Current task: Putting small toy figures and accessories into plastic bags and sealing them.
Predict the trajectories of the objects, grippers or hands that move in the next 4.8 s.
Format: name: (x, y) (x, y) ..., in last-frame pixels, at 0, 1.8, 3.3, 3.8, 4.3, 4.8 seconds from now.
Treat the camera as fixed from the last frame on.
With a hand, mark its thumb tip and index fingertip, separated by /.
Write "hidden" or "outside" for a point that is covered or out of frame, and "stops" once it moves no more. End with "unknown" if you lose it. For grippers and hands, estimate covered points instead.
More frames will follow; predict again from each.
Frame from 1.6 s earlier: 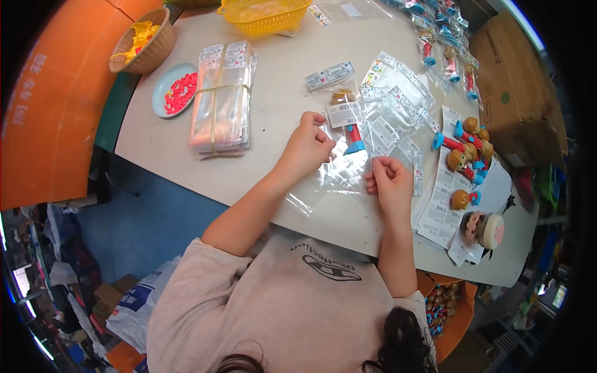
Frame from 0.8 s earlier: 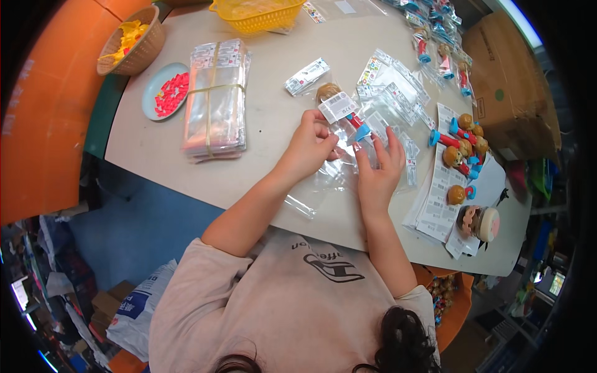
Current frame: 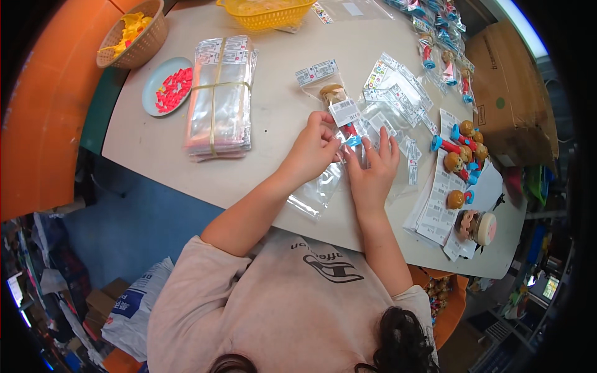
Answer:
left hand: (338, 140)/(332, 123) (335, 140)/(328, 124) (318, 168)/(321, 162) (314, 162)/(315, 159) (318, 151)/(317, 151) (320, 153)/(318, 155)
right hand: (348, 153)/(365, 142) (350, 148)/(360, 147) (357, 171)/(354, 166) (360, 168)/(358, 164) (364, 160)/(358, 158) (357, 150)/(354, 157)

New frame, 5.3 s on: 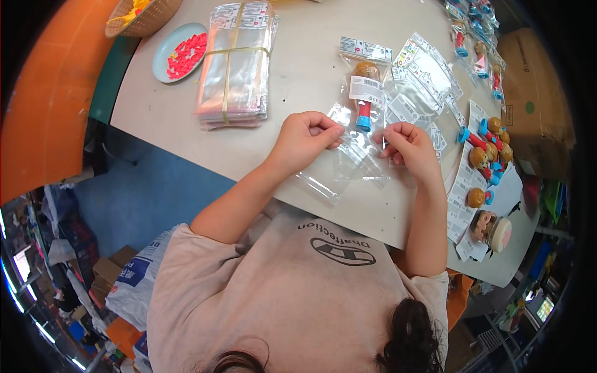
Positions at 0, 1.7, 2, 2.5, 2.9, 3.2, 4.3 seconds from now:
toy figure in clear plastic bag: (365, 96) (363, 98) (362, 98) (362, 98) (365, 102) (364, 105) (362, 110)
right hand: (387, 131)/(382, 134) (384, 134)/(380, 129) (383, 149)/(378, 133) (380, 148)/(377, 130) (384, 142)/(383, 132) (378, 151)/(375, 133) (370, 141)/(384, 116)

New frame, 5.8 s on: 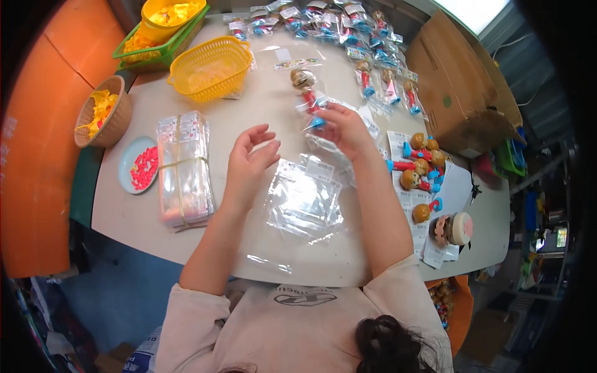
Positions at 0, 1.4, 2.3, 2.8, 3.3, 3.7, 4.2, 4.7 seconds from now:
toy figure in clear plastic bag: (309, 97) (317, 65) (283, 84) (277, 85) (267, 83) (267, 81) (269, 80) (244, 73)
left hand: (277, 144)/(268, 129) (273, 96)/(261, 92) (258, 67)/(264, 54) (258, 65)/(258, 56) (231, 60)/(244, 54) (227, 60)/(246, 53) (251, 56)/(258, 47) (214, 57)/(224, 44)
right hand: (322, 112)/(319, 107) (314, 78)/(320, 78) (303, 96)/(298, 100) (293, 105)/(291, 94) (282, 109)/(287, 98) (276, 103)/(282, 91) (278, 101)/(277, 87) (280, 84)/(268, 91)

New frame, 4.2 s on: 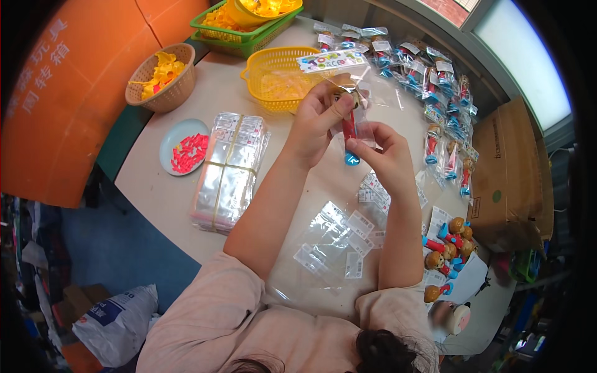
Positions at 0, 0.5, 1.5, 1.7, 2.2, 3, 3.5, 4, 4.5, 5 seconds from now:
toy figure in clear plastic bag: (348, 119) (325, 102) (323, 100) (324, 103) (323, 94) (318, 94) (313, 96) (328, 99) (316, 99) (313, 97)
left hand: (341, 90)/(348, 80) (303, 75)/(315, 62) (302, 73)/(310, 63) (293, 70)/(315, 63) (289, 70)/(305, 62) (288, 72)/(308, 56) (290, 68)/(303, 62) (292, 69)/(322, 61) (307, 75)/(317, 63) (303, 75)/(311, 63)
right hand: (349, 144)/(351, 127) (357, 128)/(341, 127) (342, 131)/(338, 122) (345, 130)/(333, 124) (341, 133)/(342, 123) (341, 134)/(336, 122) (334, 139)/(360, 108) (333, 141)/(344, 120) (349, 135)/(342, 125) (374, 120)/(354, 122)

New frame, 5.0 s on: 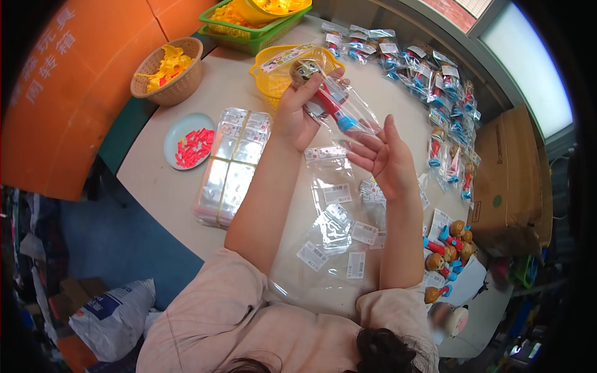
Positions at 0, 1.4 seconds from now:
toy figure in clear plastic bag: (323, 96) (326, 122)
left hand: (314, 73)/(321, 61) (283, 70)/(306, 70)
right hand: (382, 121)/(361, 123) (341, 158)/(333, 149)

